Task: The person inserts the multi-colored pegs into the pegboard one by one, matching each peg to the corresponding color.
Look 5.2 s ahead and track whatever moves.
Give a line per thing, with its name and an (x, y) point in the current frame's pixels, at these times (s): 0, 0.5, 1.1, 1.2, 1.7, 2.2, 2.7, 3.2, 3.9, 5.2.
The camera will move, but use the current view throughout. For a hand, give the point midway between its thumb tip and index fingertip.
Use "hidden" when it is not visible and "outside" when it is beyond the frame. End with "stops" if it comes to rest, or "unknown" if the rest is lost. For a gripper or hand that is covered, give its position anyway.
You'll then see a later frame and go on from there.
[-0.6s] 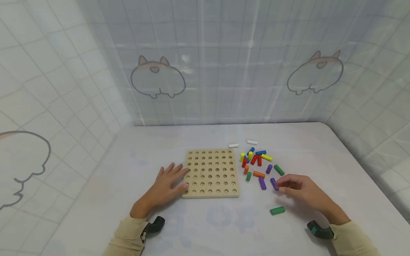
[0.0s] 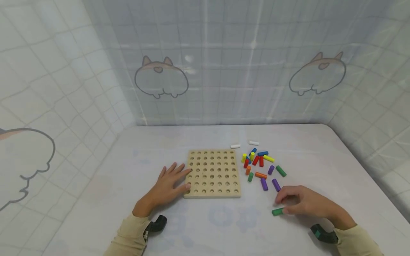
green cylindrical peg: (279, 212) (277, 209) (274, 199) (274, 196) (272, 181) (265, 165) (262, 158) (255, 149) (243, 145) (233, 146)
right hand: (275, 208) (272, 213) (271, 202) (270, 199) (268, 185) (259, 167) (256, 159) (248, 149) (238, 145) (229, 146)

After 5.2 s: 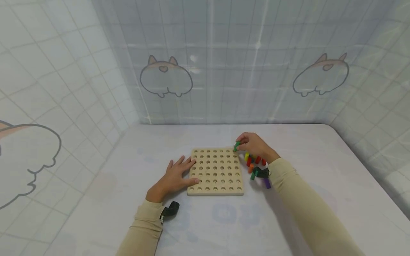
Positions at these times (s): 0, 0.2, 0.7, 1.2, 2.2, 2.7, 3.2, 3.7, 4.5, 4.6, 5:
right hand: (232, 146) (231, 147) (230, 148) (230, 147) (231, 147) (231, 148) (242, 138) (256, 145) (271, 153) (273, 154) (280, 159)

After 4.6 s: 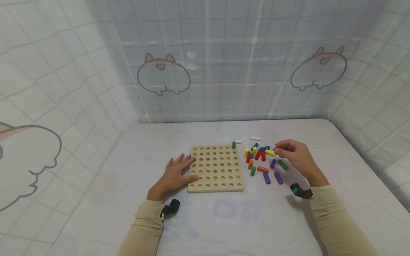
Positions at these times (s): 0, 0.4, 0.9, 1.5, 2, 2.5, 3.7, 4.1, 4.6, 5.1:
green cylindrical peg: (283, 165) (283, 165) (283, 165) (282, 164) (282, 164) (282, 164) (284, 157) (284, 154) (283, 150) (277, 144)
right hand: (272, 148) (279, 153) (282, 158) (278, 164) (278, 166) (278, 164) (280, 154) (281, 152) (280, 147) (273, 141)

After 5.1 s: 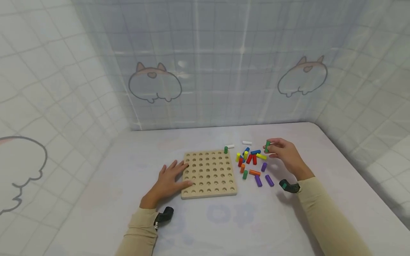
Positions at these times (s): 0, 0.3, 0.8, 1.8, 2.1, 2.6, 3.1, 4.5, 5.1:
green cylindrical peg: (267, 146) (265, 145) (254, 139) (236, 135) (231, 137) (228, 137) (223, 140) (219, 148) (220, 147)
right hand: (263, 144) (260, 142) (249, 137) (231, 135) (227, 137) (223, 137) (218, 139) (214, 148) (214, 148)

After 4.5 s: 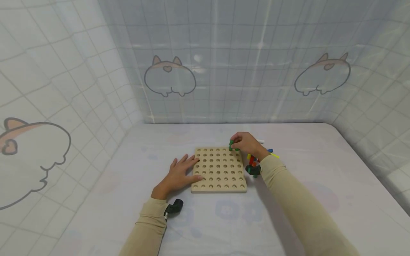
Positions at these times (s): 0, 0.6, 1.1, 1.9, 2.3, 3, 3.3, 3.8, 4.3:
right hand: (226, 144) (226, 144) (226, 143) (226, 143) (233, 137) (250, 143) (255, 150) (258, 157) (258, 166)

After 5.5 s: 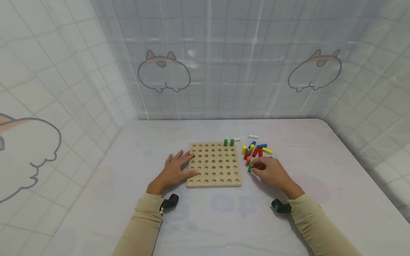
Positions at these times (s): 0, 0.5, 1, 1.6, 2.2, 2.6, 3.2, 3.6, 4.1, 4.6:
green cylindrical peg: (250, 167) (251, 167) (255, 163) (257, 159) (257, 155) (254, 151) (252, 145) (248, 140) (241, 134) (236, 132)
right hand: (246, 169) (246, 169) (249, 165) (250, 162) (251, 157) (250, 152) (246, 145) (243, 140) (236, 133) (231, 132)

